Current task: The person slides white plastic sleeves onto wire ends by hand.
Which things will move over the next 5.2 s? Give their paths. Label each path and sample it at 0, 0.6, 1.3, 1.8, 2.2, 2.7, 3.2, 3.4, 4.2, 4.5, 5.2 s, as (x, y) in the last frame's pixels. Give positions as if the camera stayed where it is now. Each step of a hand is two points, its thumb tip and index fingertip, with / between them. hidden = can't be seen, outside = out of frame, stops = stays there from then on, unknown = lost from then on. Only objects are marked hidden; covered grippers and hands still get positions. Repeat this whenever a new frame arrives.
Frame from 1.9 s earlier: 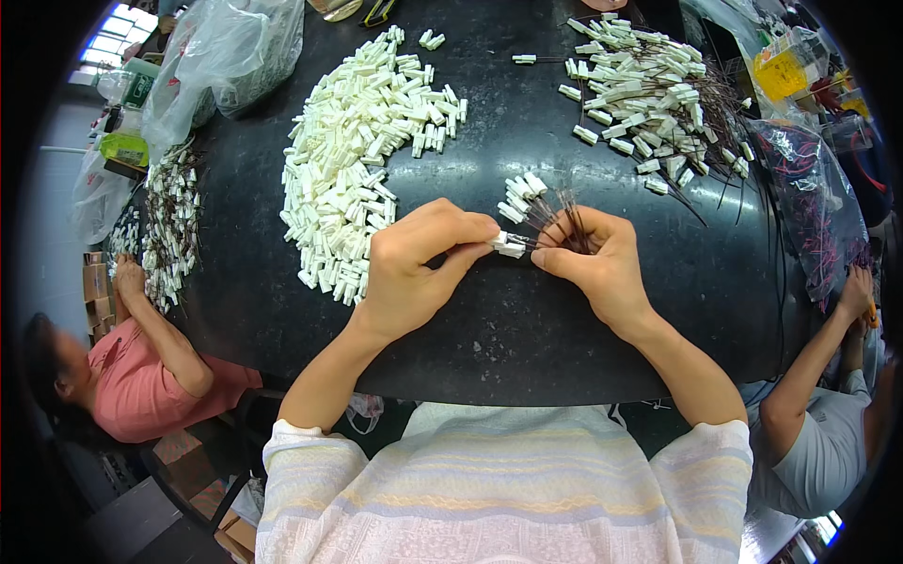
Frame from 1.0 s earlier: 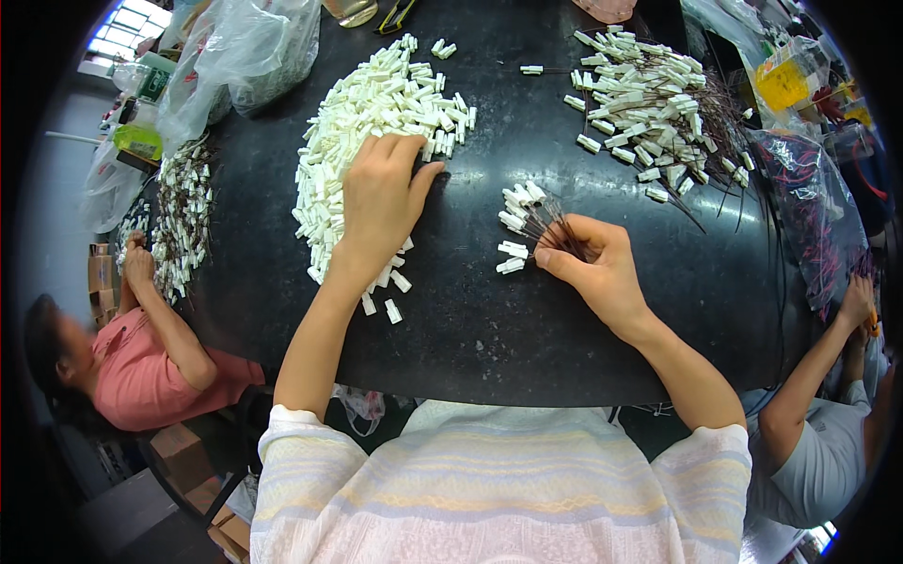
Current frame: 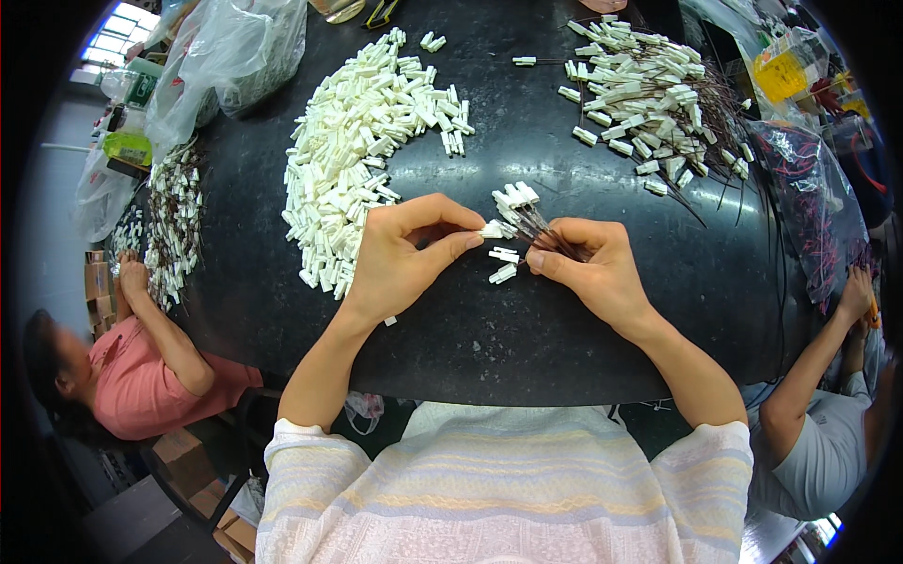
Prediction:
white plastic sleeve: (492, 230) (508, 254) hidden hidden hidden hidden hidden hidden hidden hidden hidden
white plastic sleeve: hidden hidden (449, 176) (480, 225) (485, 232) (501, 253) hidden hidden hidden hidden hidden
white plastic sleeve: hidden hidden (482, 145) (482, 145) (482, 145) (482, 145) (482, 145) (487, 160) (512, 240) hidden hidden
left hand: (472, 241)/(476, 227) (480, 258)/(492, 245) (443, 184)/(443, 172) (465, 234)/(470, 219) (475, 235)/(483, 221) (487, 253)/(496, 242) (465, 168)/(482, 150) (470, 155)/(478, 145) (487, 241)/(496, 234) (468, 211)/(484, 201) (480, 180)/(482, 167)
right hand: (534, 257)/(537, 260) (536, 256)/(540, 257) (539, 239)/(536, 247) (540, 240)/(543, 246) (542, 239)/(546, 248) (537, 256)/(542, 262) (544, 233)/(542, 234) (548, 229)/(548, 235) (540, 244)/(544, 246) (535, 245)/(537, 249) (538, 239)/(532, 248)

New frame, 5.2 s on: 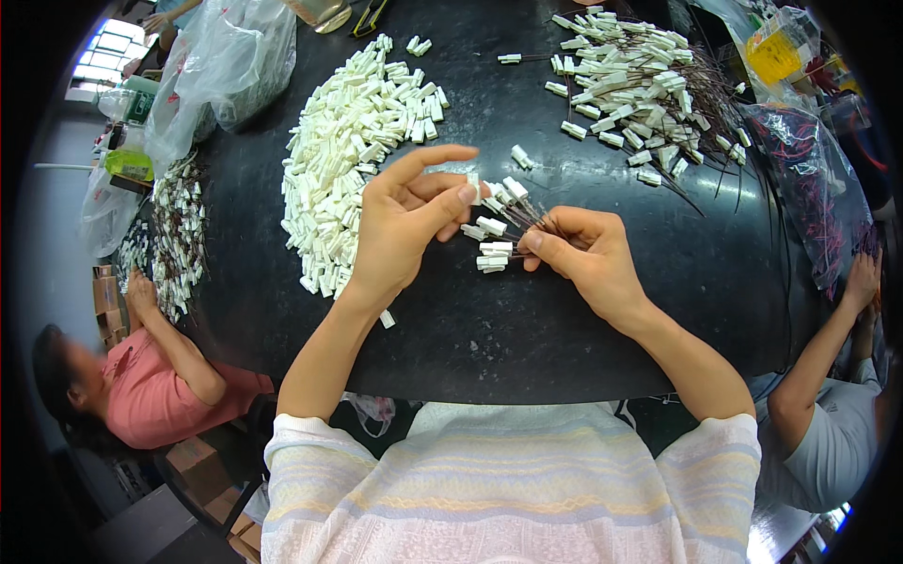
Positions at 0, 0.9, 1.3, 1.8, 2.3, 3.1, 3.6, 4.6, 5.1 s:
bundle of brown wires with white sleeves: (525, 230) (530, 240) (526, 235) (526, 238) (523, 251) (524, 256) (525, 246) (523, 255) (527, 234)
white plastic sleeve: (474, 185) (514, 243) hidden hidden hidden hidden hidden hidden hidden
white plastic sleeve: (521, 157) (521, 157) (521, 157) (492, 205) (500, 221) (514, 239) hidden hidden hidden
white plastic sleeve: hidden hidden hidden hidden hidden hidden (482, 131) (508, 143) (508, 143)
left hand: (467, 181)/(469, 168) (506, 236)/(507, 231) (511, 159)/(502, 146) (490, 219)/(489, 200) (480, 223)/(489, 209) (496, 243)/(505, 226) (424, 141)/(435, 128) (483, 232)/(495, 215) (493, 240)/(505, 222)
right hand: (529, 237)/(525, 247) (531, 250)/(529, 260) (530, 241)/(523, 251) (541, 234)/(525, 253) (538, 250)/(526, 272) (538, 250)/(531, 273) (544, 237)/(527, 264) (541, 246)/(531, 277) (534, 240)/(530, 248)

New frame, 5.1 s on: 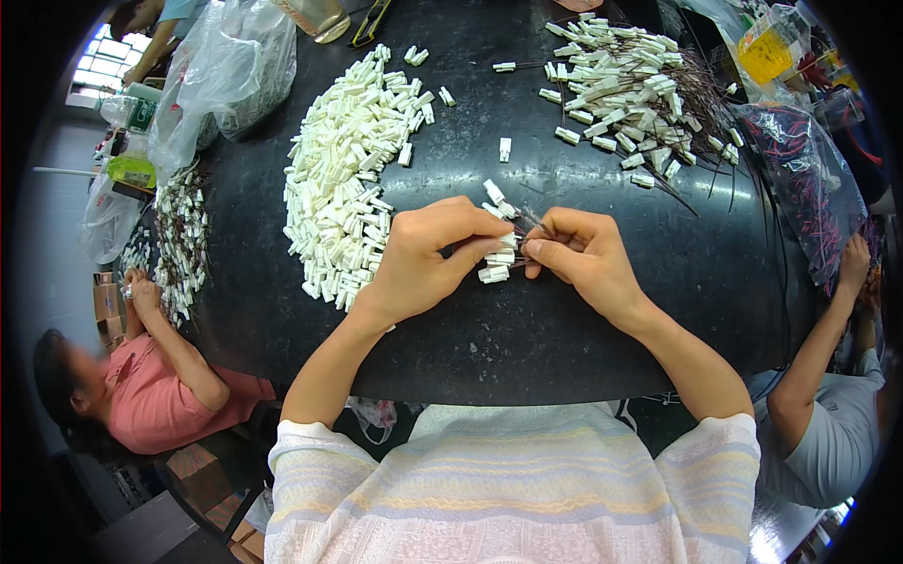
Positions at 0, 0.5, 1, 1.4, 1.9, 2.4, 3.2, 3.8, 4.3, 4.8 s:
bundle of brown wires with white sleeves: (525, 237) (527, 239) (661, 71) hidden hidden hidden hidden hidden hidden hidden
small bunch of brown wires: hidden hidden hidden (730, 38) (562, 184) (537, 229) (549, 226) (535, 212) (537, 212) (536, 222)
white plastic sleeve: (505, 148) (505, 148) (505, 148) (505, 148) (518, 191) (493, 231) (520, 252) (510, 230) (518, 220) (519, 226)
white plastic sleeve: (447, 96) (447, 96) (447, 96) (447, 96) (447, 96) (447, 96) (447, 96) hidden hidden (488, 198)
left hand: (491, 244)/(503, 226) (502, 254)/(514, 239) (452, 203)/(463, 191) (452, 176)/(456, 162) (512, 196)/(511, 178) (495, 244)/(497, 225) (514, 259)/(515, 250) (441, 106)/(451, 96) (442, 96)/(454, 86) (476, 202)/(484, 194)
right hand: (532, 243)/(528, 251) (527, 258)/(524, 258) (687, 53)/(677, 66) (725, 47)/(722, 50) (565, 199)/(556, 209) (550, 235)/(553, 244) (542, 250)/(550, 253) (546, 219)/(535, 238) (549, 215)/(550, 219) (545, 227)/(550, 228)

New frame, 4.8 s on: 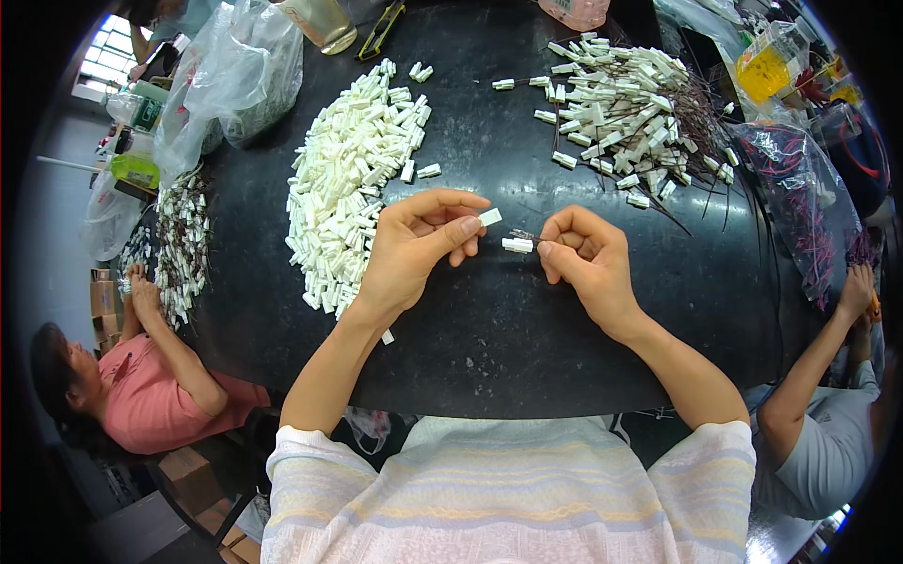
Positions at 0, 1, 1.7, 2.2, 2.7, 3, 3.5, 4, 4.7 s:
small bunch of brown wires: (533, 241) (533, 246) (529, 245) (533, 248) (534, 249) (529, 248) (616, 141) hidden hidden
white plastic sleeve: (488, 217) (500, 238) (512, 239) hidden hidden hidden hidden hidden hidden
white plastic sleeve: (427, 171) (427, 171) (463, 188) (489, 239) (508, 255) (509, 254) hidden hidden hidden
left hand: (476, 221)/(483, 213) (482, 243)/(489, 229) (445, 192)/(457, 181) (481, 251)/(487, 230) (500, 259)/(504, 242) (501, 263)/(505, 248) (404, 208)/(411, 188) (381, 236)/(380, 224) (235, 114)/(237, 79)
right hand: (542, 246)/(547, 247) (541, 252)/(546, 250) (537, 250)/(542, 249) (543, 254)/(548, 252) (540, 255)/(545, 253) (533, 253)/(537, 254) (629, 151)/(629, 146) (694, 87)/(693, 82) (554, 295)/(538, 282)

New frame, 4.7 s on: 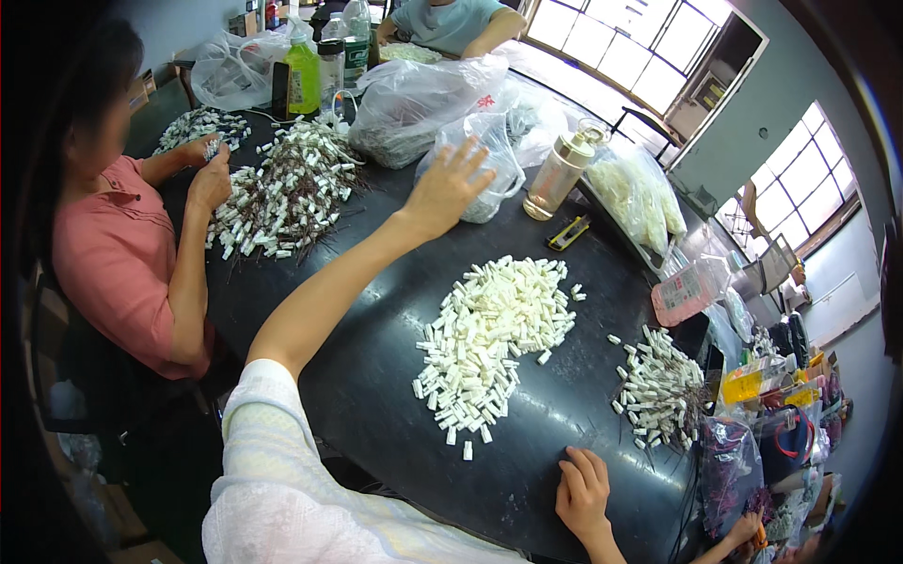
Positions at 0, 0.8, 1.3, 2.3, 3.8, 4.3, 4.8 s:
thick bundle of bare brown wires: hidden hidden hidden hidden (415, 111) (394, 80) (397, 53)
left hand: (461, 185)/(492, 168) (404, 175)/(398, 166) (395, 115)/(407, 115) (410, 134)/(416, 124) (416, 111)/(409, 115) (410, 71)/(406, 78) (411, 35)/(409, 44)

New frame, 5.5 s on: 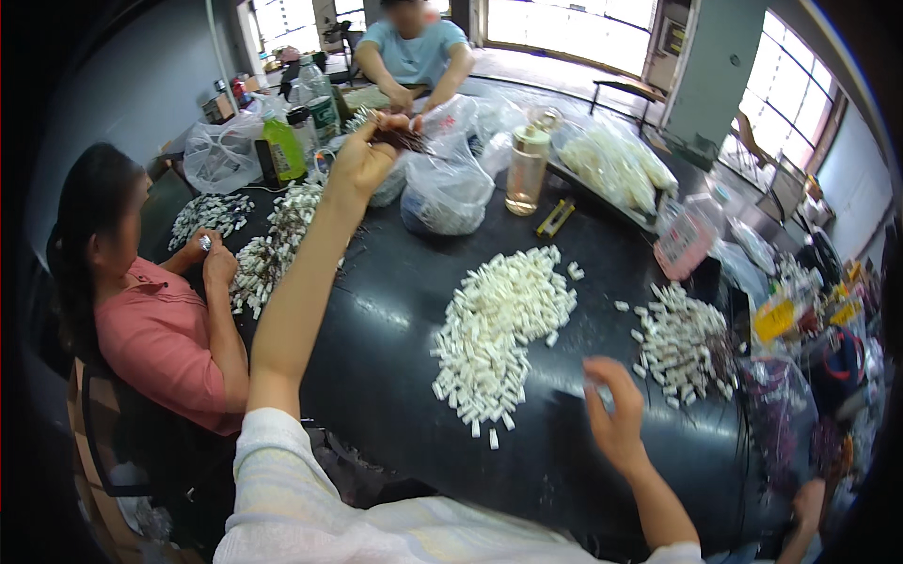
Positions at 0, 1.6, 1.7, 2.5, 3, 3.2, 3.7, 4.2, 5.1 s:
thick bundle of bare brown wires: (389, 134) (631, 420) (632, 421) (623, 418) (626, 420) (625, 426) (615, 436) (636, 427) (621, 424)
left hand: (368, 112)/(374, 120) (654, 419)/(661, 422) (654, 420)/(660, 420) (598, 391)/(621, 384) (607, 397)/(620, 403) (601, 403)/(616, 401) (611, 428)/(619, 411) (600, 410)/(619, 409) (584, 405)/(594, 421)
right hand: (590, 389)/(594, 371) (669, 420)/(650, 394) (670, 417)/(650, 392) (613, 402)/(637, 356) (627, 409)/(644, 360) (622, 421)/(647, 365) (585, 446)/(607, 391) (632, 401)/(659, 357) (622, 397)/(617, 378)

